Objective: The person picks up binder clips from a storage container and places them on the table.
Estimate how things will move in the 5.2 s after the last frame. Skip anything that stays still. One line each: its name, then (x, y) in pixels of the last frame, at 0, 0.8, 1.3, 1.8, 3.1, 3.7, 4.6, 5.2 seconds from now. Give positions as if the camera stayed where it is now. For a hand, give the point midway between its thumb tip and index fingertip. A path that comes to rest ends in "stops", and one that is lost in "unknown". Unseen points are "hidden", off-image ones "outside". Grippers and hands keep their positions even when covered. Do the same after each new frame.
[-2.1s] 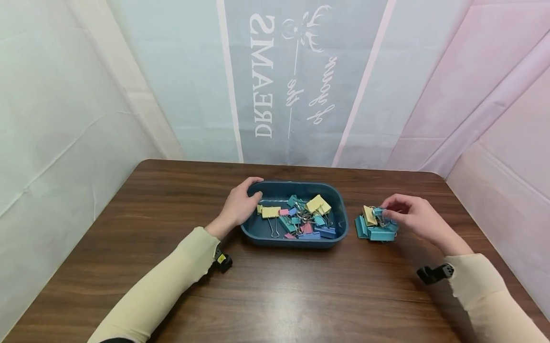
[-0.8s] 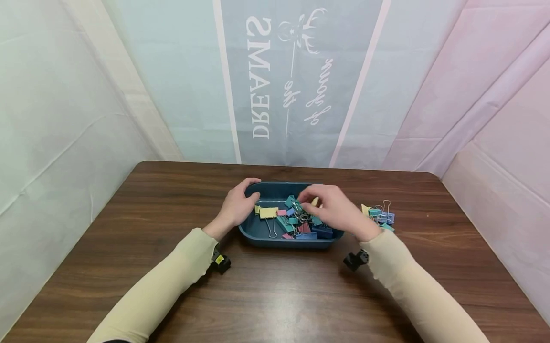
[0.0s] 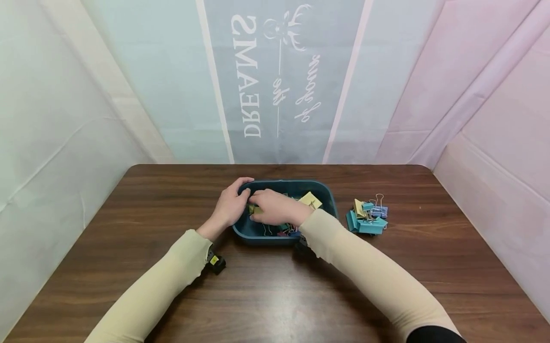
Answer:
small yellow binder clip: (252, 209) (253, 214) hidden hidden (251, 227) (270, 218) (365, 219) (363, 219)
right hand: (252, 213) (250, 218) (255, 222) (255, 216) (253, 229) (276, 218) (376, 223) (359, 215)

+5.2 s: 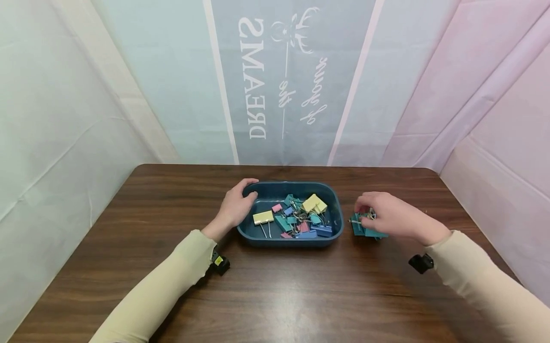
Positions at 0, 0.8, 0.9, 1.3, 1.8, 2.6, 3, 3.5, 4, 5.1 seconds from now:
large yellow binder clip: (263, 217) (263, 217) (263, 217) (263, 217) (265, 221) (267, 217) (274, 210) (324, 195) (370, 205) (366, 206)
right hand: (364, 218) (282, 216) (278, 218) (270, 221) (270, 228) (275, 223) (282, 217) (332, 204) (380, 214) (374, 214)

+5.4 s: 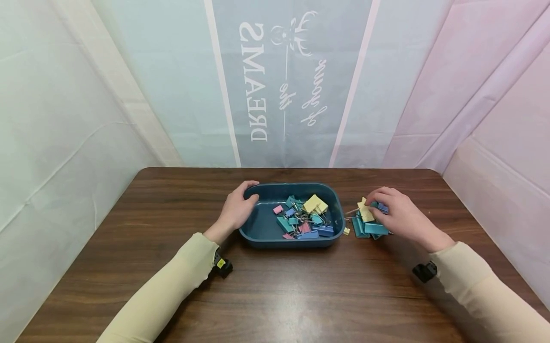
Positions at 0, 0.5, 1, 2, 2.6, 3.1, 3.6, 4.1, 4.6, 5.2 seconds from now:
large yellow binder clip: (366, 212) (354, 206) (342, 199) stops
medium teal binder clip: (285, 224) (285, 224) (285, 224) (284, 221) (291, 214) (326, 197) (355, 187) (365, 202) (364, 208) (364, 208)
right hand: (374, 209) (333, 207) (291, 227) (281, 227) (291, 218) (328, 202) (359, 193) (367, 205) (363, 214) (347, 202)

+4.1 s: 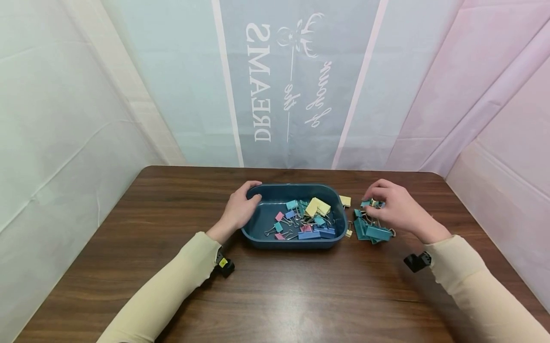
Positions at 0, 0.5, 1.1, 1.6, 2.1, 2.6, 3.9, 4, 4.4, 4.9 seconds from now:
small teal binder clip: (278, 227) (278, 227) (278, 227) (278, 227) (279, 226) (282, 228) (381, 211) (382, 210) (384, 215) hidden
right hand: (370, 207) (366, 216) (350, 204) (299, 224) (280, 229) (282, 231) (388, 211) (391, 213) (390, 214) (360, 197)

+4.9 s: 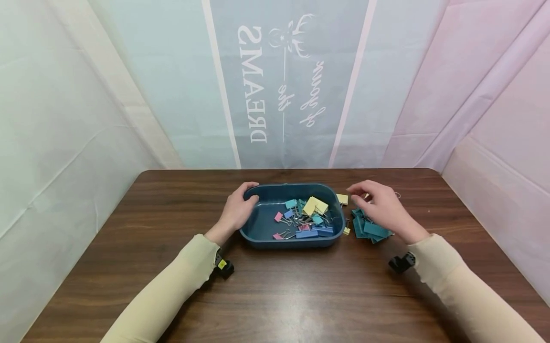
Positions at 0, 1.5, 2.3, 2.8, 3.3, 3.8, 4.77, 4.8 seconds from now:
small pink binder clip: (278, 216) (278, 216) (278, 216) (279, 219) (278, 220) (273, 211) (217, 197) (218, 197)
left hand: (261, 190) (263, 189) (286, 216) (284, 224) (284, 225) (278, 215) (221, 200) (222, 201)
right hand: (355, 195) (322, 185) stops

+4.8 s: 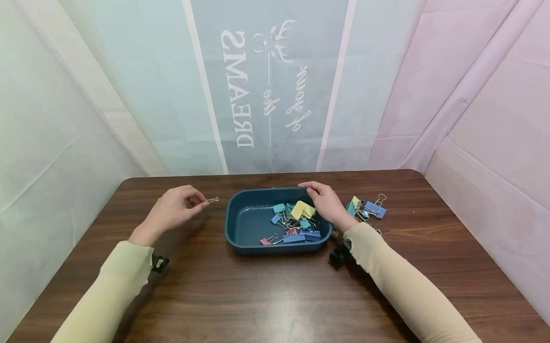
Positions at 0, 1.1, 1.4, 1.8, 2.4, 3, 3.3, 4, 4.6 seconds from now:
small pink binder clip: (204, 202) (212, 214) stops
small pink binder clip: (265, 241) (265, 241) (265, 241) (265, 241) (265, 238) (262, 235) (261, 235) (259, 222) (218, 205)
left hand: (207, 206) (216, 208) (242, 221) (265, 237) (273, 240) (272, 237) (271, 237) (266, 225) (224, 207)

